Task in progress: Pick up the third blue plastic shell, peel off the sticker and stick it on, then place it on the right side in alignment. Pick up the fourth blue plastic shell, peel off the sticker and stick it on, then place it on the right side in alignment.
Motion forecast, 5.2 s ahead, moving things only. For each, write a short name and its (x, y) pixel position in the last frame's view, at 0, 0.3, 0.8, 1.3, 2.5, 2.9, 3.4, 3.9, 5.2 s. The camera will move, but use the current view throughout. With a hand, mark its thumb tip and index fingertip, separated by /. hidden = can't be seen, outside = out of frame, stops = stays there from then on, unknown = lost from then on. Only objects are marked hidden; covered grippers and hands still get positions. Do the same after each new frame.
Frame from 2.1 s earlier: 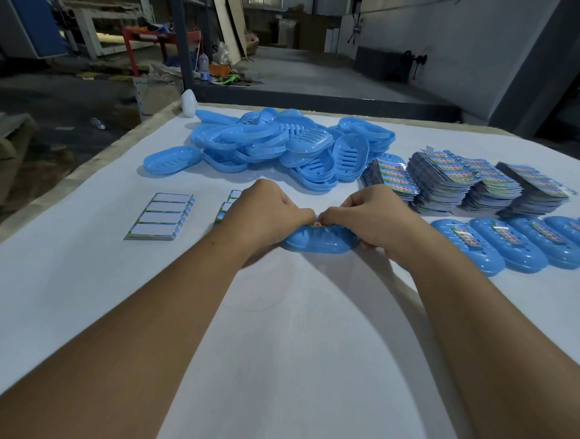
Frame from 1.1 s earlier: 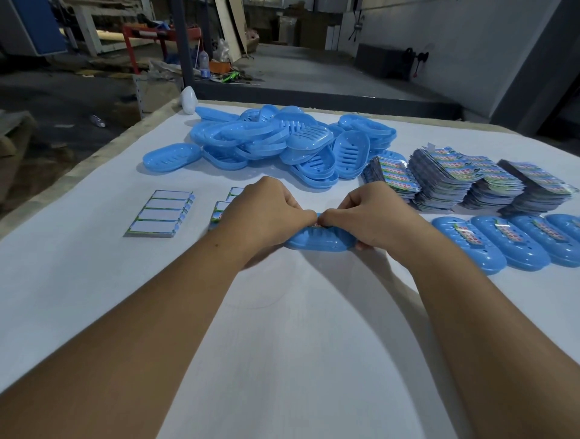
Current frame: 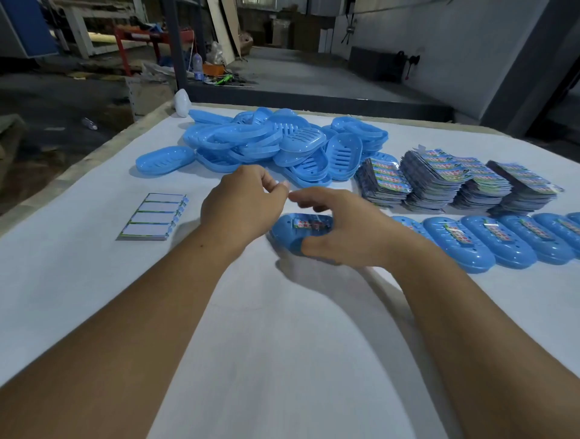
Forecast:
blue plastic soap dish shell: (306, 234) (333, 240) (379, 252) (404, 257) hidden hidden hidden hidden hidden
blue plastic soap dish shell: (243, 132) (243, 132) (243, 132) (243, 132) (238, 128) (254, 112) (301, 190) (301, 224) (300, 234)
sticker backing sheet: (217, 216) (217, 216) (217, 216) (217, 216) (217, 216) (217, 216) (222, 226) (226, 232) (307, 194)
small colorful sticker: hidden hidden hidden hidden (227, 220) (227, 220) hidden hidden (305, 184)
small colorful sticker: hidden hidden hidden hidden (225, 232) (225, 232) hidden hidden (306, 204)
small colorful sticker: hidden hidden hidden hidden (222, 244) (222, 244) (224, 243) (226, 243) (309, 223)
left hand: (285, 179)/(271, 192) (287, 179)/(271, 192) (287, 184)/(272, 196) (285, 185)/(269, 196) (241, 138)/(250, 134) (226, 89)/(233, 96) (265, 187)/(281, 187) (240, 190)/(216, 192) (284, 178)/(280, 163)
right hand: (298, 242)/(286, 197) (306, 240)/(308, 213) (346, 231)/(361, 218) (365, 223)/(359, 203) (314, 215)/(311, 207) (317, 194)/(319, 169) (297, 208)/(309, 175) (304, 240)/(304, 206) (319, 185)/(340, 185)

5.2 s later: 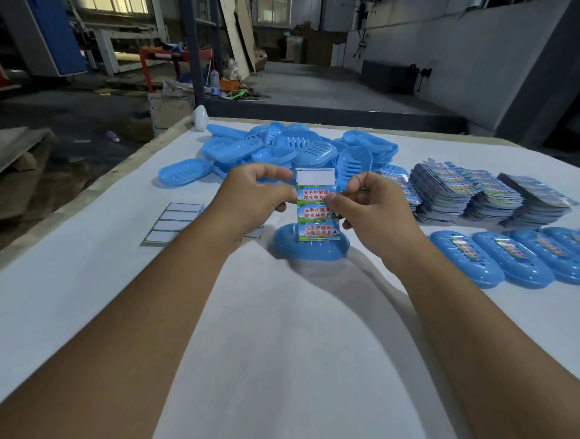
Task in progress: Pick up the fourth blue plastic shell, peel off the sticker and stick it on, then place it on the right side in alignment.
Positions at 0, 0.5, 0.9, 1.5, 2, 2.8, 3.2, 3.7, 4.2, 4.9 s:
sticker backing sheet: (317, 205) (321, 209) (322, 211) (284, 217) (255, 233) hidden hidden (265, 244) hidden hidden
small colorful sticker: (316, 195) (320, 198) (323, 200) (321, 203) (325, 200) (318, 199) (317, 207) (316, 198) (316, 207) (312, 228)
small colorful sticker: (317, 214) (321, 220) (322, 221) (284, 223) (258, 232) hidden hidden hidden hidden hidden
small colorful sticker: (319, 232) (320, 238) (321, 239) (277, 240) (254, 243) hidden hidden hidden hidden hidden
left hand: (296, 189)/(293, 175) (311, 197)/(304, 178) (309, 198)/(299, 179) (270, 194)/(266, 188) (239, 195)/(229, 179) (316, 188)/(317, 207) (308, 187)/(304, 208) (303, 181)/(303, 197) (305, 196)/(303, 212) (306, 219)/(295, 230)
right hand: (329, 196)/(350, 196) (316, 196)/(324, 208) (322, 196)/(324, 211) (331, 202)/(333, 210) (333, 198)/(332, 207) (321, 191)/(321, 209) (329, 180)/(323, 200) (334, 188)/(338, 204) (329, 201)/(334, 216) (316, 223)/(341, 236)

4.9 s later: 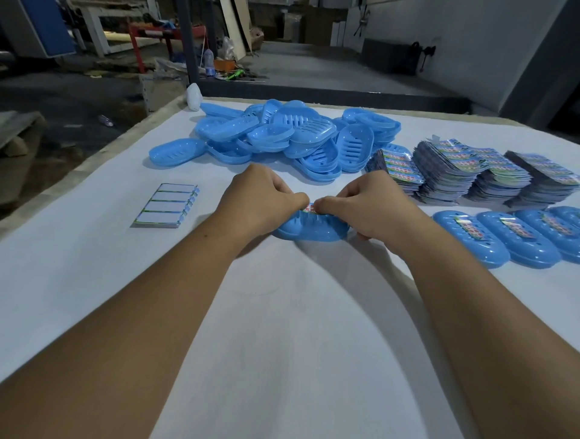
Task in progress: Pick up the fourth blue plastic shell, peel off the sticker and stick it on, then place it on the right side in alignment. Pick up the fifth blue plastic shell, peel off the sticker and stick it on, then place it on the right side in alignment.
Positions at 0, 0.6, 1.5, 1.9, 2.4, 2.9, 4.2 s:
blue plastic soap dish shell: (311, 224) (310, 226) (314, 226) (311, 223) (317, 226) (372, 245) hidden
left hand: (304, 199)/(293, 210) (305, 203)/(292, 211) (307, 199)/(288, 204) (308, 192)/(288, 197) (285, 169)/(277, 180) (289, 175)/(278, 187) (285, 140)/(268, 121)
right hand: (315, 203)/(341, 217) (314, 207)/(337, 219) (311, 209)/(334, 219) (325, 185)/(350, 199) (295, 229)/(294, 188) (338, 226)/(372, 217) (328, 195)/(326, 173)

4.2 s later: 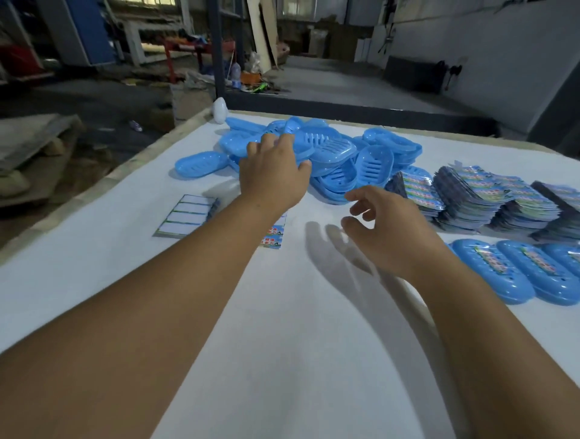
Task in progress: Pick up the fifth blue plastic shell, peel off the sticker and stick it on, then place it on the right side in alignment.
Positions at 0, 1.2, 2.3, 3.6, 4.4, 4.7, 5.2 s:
blue plastic soap dish shell: (288, 150) (330, 201) (331, 235) stops
sticker backing sheet: (274, 231) (274, 231) (306, 190) (337, 195) (272, 222) (261, 223) hidden
small colorful sticker: (275, 231) hidden (304, 199) (335, 203) (338, 203) (336, 204) (330, 210)
small colorful sticker: (270, 242) hidden (296, 216) (329, 222) (271, 233) (259, 235) hidden
left hand: (305, 160)/(289, 140) (296, 182)/(305, 205) (300, 173)/(287, 161) (319, 195)/(308, 180) (261, 199)/(255, 193) (246, 206)/(233, 196) (331, 206)/(327, 215)
right hand: (345, 217)/(344, 194) (328, 217)/(340, 189) (325, 198)/(339, 198) (340, 201)/(348, 220) (353, 197)/(349, 211) (348, 200)/(346, 215) (339, 208)/(346, 223)

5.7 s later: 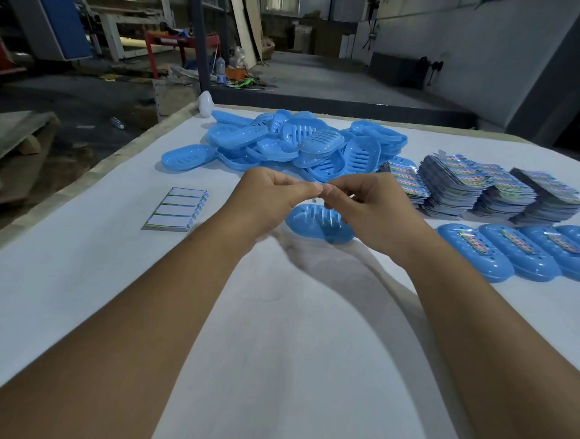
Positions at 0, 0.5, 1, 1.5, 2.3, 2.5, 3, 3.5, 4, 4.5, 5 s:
blue plastic soap dish shell: (321, 223) (321, 223) (321, 223) (321, 223) (325, 225) (324, 225) (326, 225) (323, 223) (343, 236) (394, 257) (400, 261)
small colorful sticker: (322, 187) (320, 191) (320, 192) (324, 203) (324, 211) (324, 211) (324, 212) (325, 213) (342, 219) hidden hidden
left hand: (324, 184)/(318, 196) (309, 182)/(298, 201) (309, 186)/(298, 202) (319, 193)/(307, 208) (319, 203)/(305, 213) (320, 204)/(306, 213) (319, 197)/(305, 199) (293, 173)/(293, 178) (287, 167)/(285, 171) (292, 173)/(286, 179) (242, 155)/(244, 166)
right hand: (323, 183)/(319, 201) (333, 184)/(344, 205) (333, 188)/(345, 205) (332, 198)/(353, 213) (326, 205)/(345, 219) (326, 206)/(345, 219) (327, 206)/(355, 217) (344, 193)/(353, 203) (316, 230)/(326, 207) (353, 232)/(369, 223) (344, 210)/(349, 200)

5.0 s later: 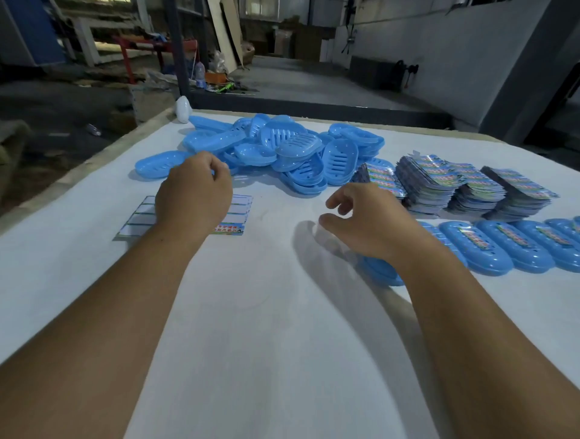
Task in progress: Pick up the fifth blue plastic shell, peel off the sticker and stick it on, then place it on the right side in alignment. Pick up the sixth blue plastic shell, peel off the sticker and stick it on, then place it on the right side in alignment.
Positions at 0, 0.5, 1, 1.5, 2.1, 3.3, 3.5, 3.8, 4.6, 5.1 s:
blue plastic soap dish shell: (255, 154) (255, 154) (255, 152) (295, 179) (297, 239) stops
sticker backing sheet: (233, 216) (233, 216) (233, 216) (234, 217) (236, 218) (292, 168) (294, 168) (295, 172) (293, 177) (271, 179)
small colorful sticker: (228, 229) (228, 229) (228, 229) (231, 229) (234, 229) (292, 193) (294, 194) (293, 197) (299, 201) (304, 194)
left hand: (217, 161)/(221, 172) (240, 176)/(236, 160) (257, 155)/(254, 156) (265, 167)/(275, 170) (245, 195)/(220, 196) (272, 173)/(258, 149) (278, 182)/(263, 150) (284, 185)/(271, 152) (272, 191)/(261, 168) (255, 185)/(241, 167)
right hand: (322, 213)/(327, 203) (310, 207)/(309, 212) (311, 202)/(311, 208) (287, 196)/(306, 158) (288, 256)/(295, 222) (306, 187)/(328, 182) (309, 187)/(328, 182) (298, 192)/(311, 202) (304, 193)/(313, 214) (314, 186)/(319, 203)

